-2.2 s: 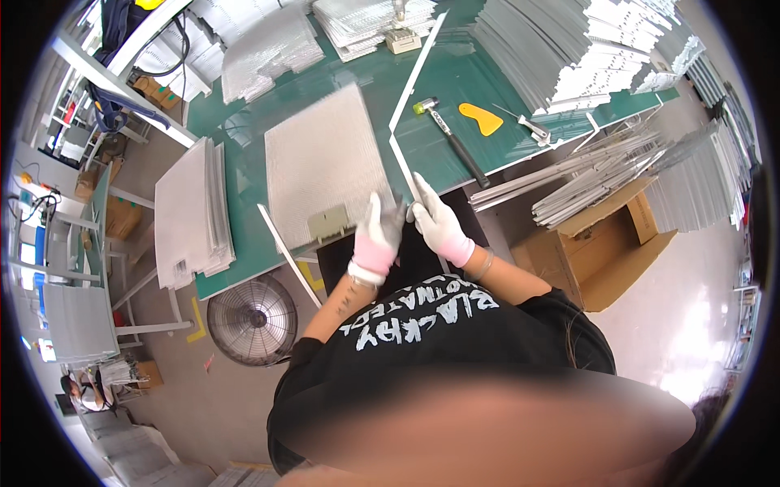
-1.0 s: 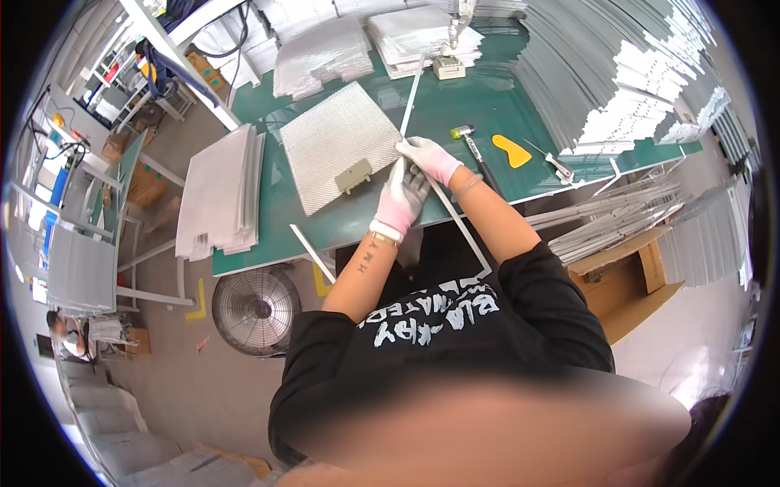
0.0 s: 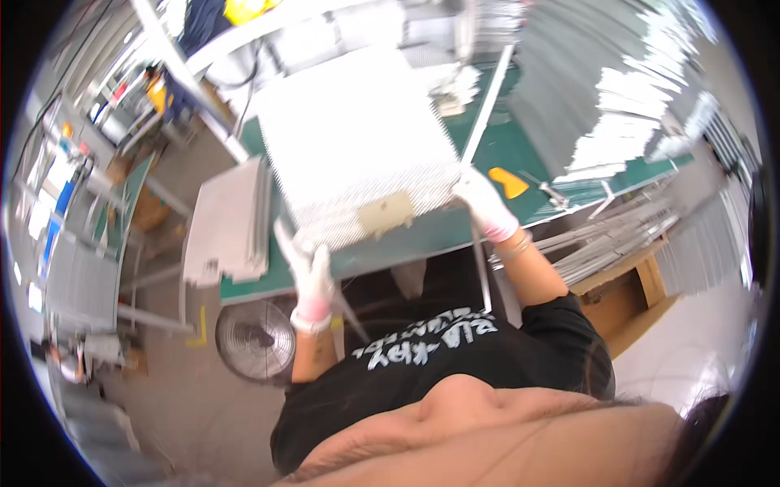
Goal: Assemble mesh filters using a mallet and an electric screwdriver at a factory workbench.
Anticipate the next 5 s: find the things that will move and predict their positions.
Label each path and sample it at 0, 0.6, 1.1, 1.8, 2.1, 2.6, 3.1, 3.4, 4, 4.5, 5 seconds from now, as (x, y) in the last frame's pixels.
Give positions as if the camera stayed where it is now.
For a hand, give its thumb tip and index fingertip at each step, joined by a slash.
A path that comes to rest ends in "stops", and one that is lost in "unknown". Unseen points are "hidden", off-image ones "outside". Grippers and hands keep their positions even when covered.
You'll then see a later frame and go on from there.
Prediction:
layered mesh panel with latch: (356, 149) (291, 17) (307, 69) (347, 143) (352, 177) (349, 183) (381, 269) (388, 281) (391, 284) (351, 170) (329, 139)
aluminium frame strip: (475, 225) (429, 142) (424, 138) (446, 175) (445, 180) (440, 180) (462, 237) (469, 249) (465, 246) (442, 208) (418, 171)
left hand: (322, 249)/(282, 219) (250, 166)/(248, 155) (284, 198)/(279, 186) (275, 187)/(267, 175) (299, 225)/(287, 209) (265, 205)/(268, 191) (350, 295)/(362, 271) (330, 285)/(344, 272) (418, 256)/(431, 243) (254, 298)/(299, 261) (270, 232)/(266, 218)
right hand: (453, 186)/(436, 169) (401, 111)/(410, 111) (408, 154)/(406, 140) (427, 138)/(424, 130) (432, 176)/(427, 161) (429, 124)/(424, 118) (503, 279)/(490, 262) (504, 316)/(500, 289) (521, 303)/(491, 275) (454, 214)/(463, 221) (438, 148)/(435, 150)

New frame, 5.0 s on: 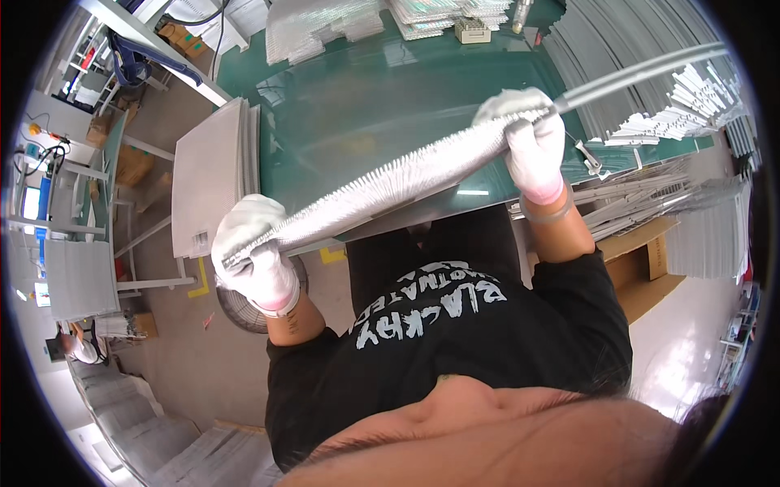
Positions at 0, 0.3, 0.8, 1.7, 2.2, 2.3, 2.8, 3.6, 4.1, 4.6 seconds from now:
layered mesh panel with latch: (396, 185) (389, 199) (432, 283) (414, 237) (377, 149) (372, 149) (381, 148) (391, 182) (378, 172) (377, 179)
aluminium frame strip: (487, 158) (488, 162) (494, 201) (499, 182) (488, 141) (480, 145) (495, 147) (506, 165) (504, 157) (501, 163)
left hand: (272, 249)/(262, 220) (274, 275)/(283, 248) (356, 263)/(369, 231) (316, 299)/(317, 276) (259, 178)/(253, 161) (258, 173)/(252, 155) (265, 145)/(259, 146) (269, 159)/(238, 151) (256, 154)/(220, 144) (245, 167)/(217, 158)
right hand: (507, 116)/(498, 112) (524, 141)/(508, 134) (544, 265)/(539, 250) (527, 184)/(522, 164) (476, 83)/(499, 55) (467, 80)/(519, 18) (486, 78)/(439, 39) (405, 126)/(344, 116) (399, 121)/(333, 113) (400, 123)/(327, 118)

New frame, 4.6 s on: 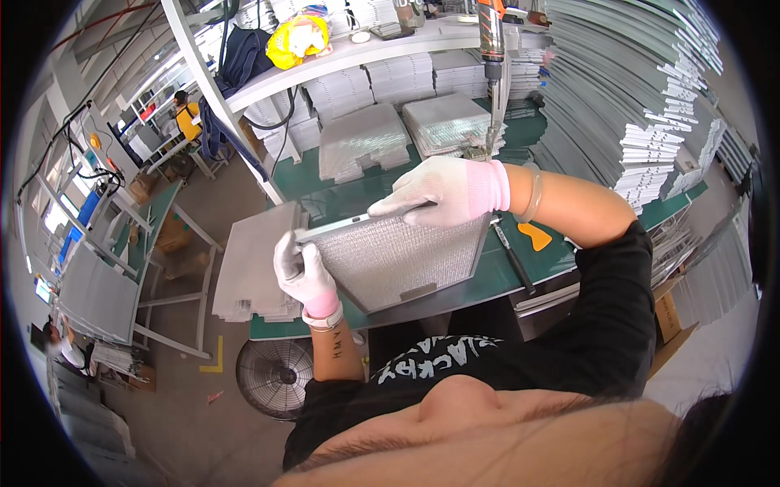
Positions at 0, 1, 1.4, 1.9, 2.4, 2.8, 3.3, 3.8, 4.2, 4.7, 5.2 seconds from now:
layered mesh panel with latch: (400, 258) (374, 249) (370, 242) (371, 241) (369, 251) (367, 244) (371, 242) (369, 238) stops
aluminium frame strip: (481, 243) (460, 250) (457, 247) (457, 252) stops
black-handled mallet: (511, 253) (517, 243) (593, 152) (517, 220) (511, 244) stops
orange electric screwdriver: (491, 37) (491, 37) (491, 37) (491, 37) (491, 37) (435, 11) (496, 41) (467, 67) (453, 88) (447, 88) (426, 75)
left hand: (307, 244)/(288, 232) (452, 227)/(456, 215) (467, 219)/(452, 173) (465, 217)/(451, 171) (459, 223)/(450, 230) (457, 210)/(447, 218) (463, 206)/(451, 212) (465, 204)/(450, 212) (470, 211)/(460, 207) (463, 215)/(457, 208) (462, 217)/(457, 210)
right hand: (414, 218)/(372, 211) (522, 259)/(520, 244) (595, 207)/(604, 147) (540, 255)/(525, 216) (511, 135)/(527, 96) outside (462, 9)/(461, 10) (444, 15)/(447, 11) (440, 68)/(434, 77) (446, 81)/(425, 92) (432, 96)/(388, 90)

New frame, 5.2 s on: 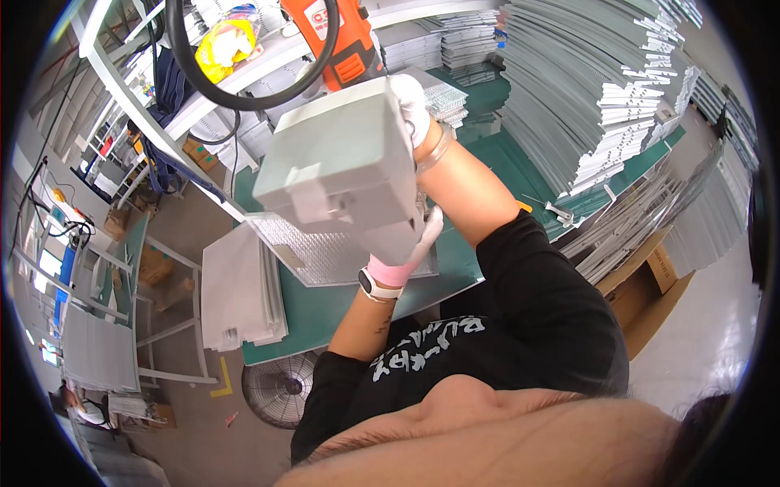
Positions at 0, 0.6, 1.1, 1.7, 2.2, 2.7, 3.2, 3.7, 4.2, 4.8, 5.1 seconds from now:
layered mesh panel with latch: (329, 253) (357, 278) (407, 306) (427, 311) (433, 313) (438, 313) (417, 311) (436, 311) hidden outside hidden
aluminium frame strip: (436, 253) (419, 310) (455, 287) (474, 297) (475, 301) (479, 304) (471, 293) (493, 321) hidden hidden hidden
orange electric screwdriver: (353, 67) (435, 58) (438, 110) (401, 167) (408, 183) (412, 189) (434, 79) (411, 4) stops
notched mesh sheet: hidden hidden hidden hidden hidden hidden (233, 293) (233, 293) (233, 293) (232, 289) (214, 290)
left hand: (430, 210)/(424, 204) (402, 327)/(387, 331) (370, 299)/(345, 267) (415, 294)/(400, 292) (424, 299)/(415, 284) (425, 301)/(420, 284) (406, 289)/(392, 282) (433, 279)/(417, 260) (259, 315)/(231, 320) (267, 319)/(235, 318) (194, 338)/(185, 332)
right hand: (370, 87)/(319, 89) outside/(417, 2) (471, 48)/(444, 54) (397, 146)/(382, 145) (407, 202)/(379, 166) (411, 219)/(383, 185) (416, 22)/outside (488, 290)/(442, 246) unknown

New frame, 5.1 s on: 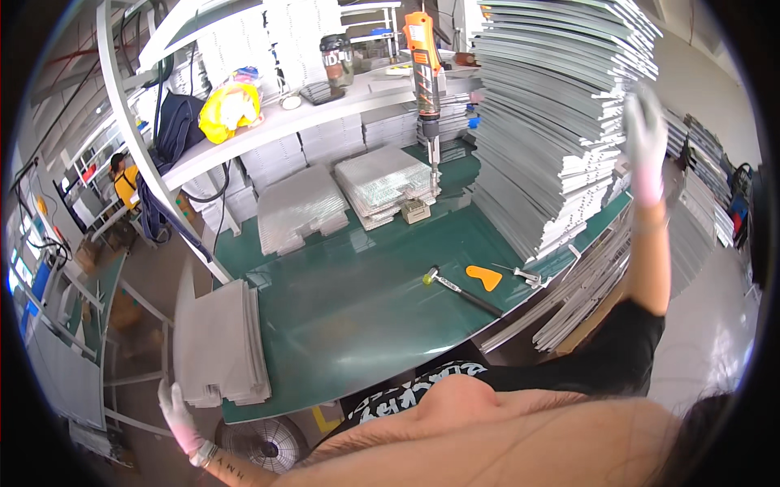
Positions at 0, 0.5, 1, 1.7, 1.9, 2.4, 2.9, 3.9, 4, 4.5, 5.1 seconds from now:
notched mesh sheet: (210, 341) (339, 314) (341, 306) (344, 310) (344, 310) (344, 310) (344, 310) (345, 317) (344, 319) (343, 314) (344, 307)
notched mesh sheet: (301, 207) (301, 207) (304, 201) (301, 201) (297, 203) (299, 205) (302, 232) (337, 308) (337, 310) (339, 308) (344, 304)
left hand: (175, 386)/(165, 378) (395, 375)/(366, 362) (355, 352)/(327, 334) (284, 275)/(263, 267) (271, 243)/(253, 242) (264, 228)/(256, 232) (279, 283)/(260, 276) (334, 364)/(306, 356) (334, 364)/(306, 356) (330, 362)/(305, 342) (328, 370)/(305, 350)
right hand: (628, 98)/(624, 90) (385, 336)/(377, 316) (339, 193)/(346, 182) (339, 182)/(348, 162) (332, 203)/(341, 193) (313, 178)/(318, 151) (364, 237)/(358, 210) (397, 327)/(395, 300) (397, 327)/(395, 300) (397, 320)/(397, 302) (379, 171)/(403, 157)

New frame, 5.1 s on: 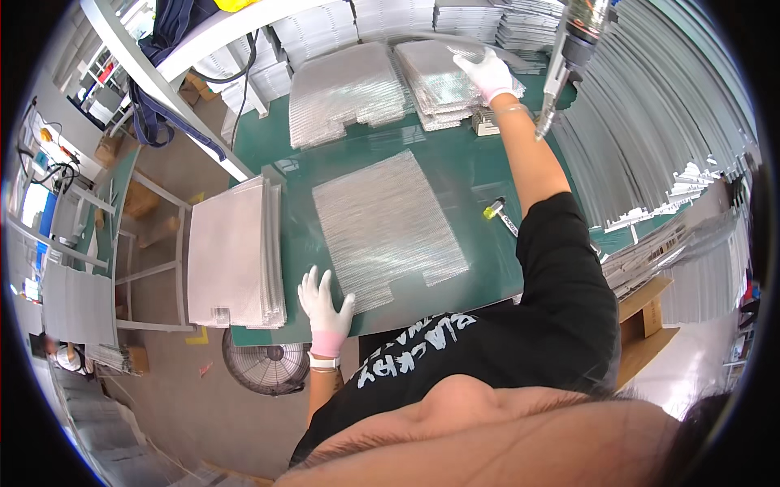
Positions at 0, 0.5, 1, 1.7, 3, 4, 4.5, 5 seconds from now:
notched mesh sheet: (388, 229) (388, 229) (388, 229) (386, 229) (404, 309) stops
notched mesh sheet: (388, 225) (388, 225) (388, 225) (386, 227) (404, 307) stops
notched mesh sheet: (448, 73) (344, 225) (378, 227) (386, 228) (404, 305) stops
grey latch piece: (485, 117) (485, 117) (485, 117) (485, 117) (433, 335) (425, 333) stops
left hand: (352, 297)/(329, 272) (369, 264)/(359, 238) (361, 283)/(320, 258) (362, 272)/(331, 244) (408, 323)/(414, 325) (406, 332)/(418, 329) (411, 332)/(423, 332) (415, 342)/(425, 333)
right hand: (453, 65)/(484, 57) (399, 304)/(397, 243) (456, 256)/(462, 213) (450, 251)/(453, 226) (440, 335)/(437, 333) (434, 327)/(437, 332) (446, 311)/(444, 319) (439, 315)/(439, 321)

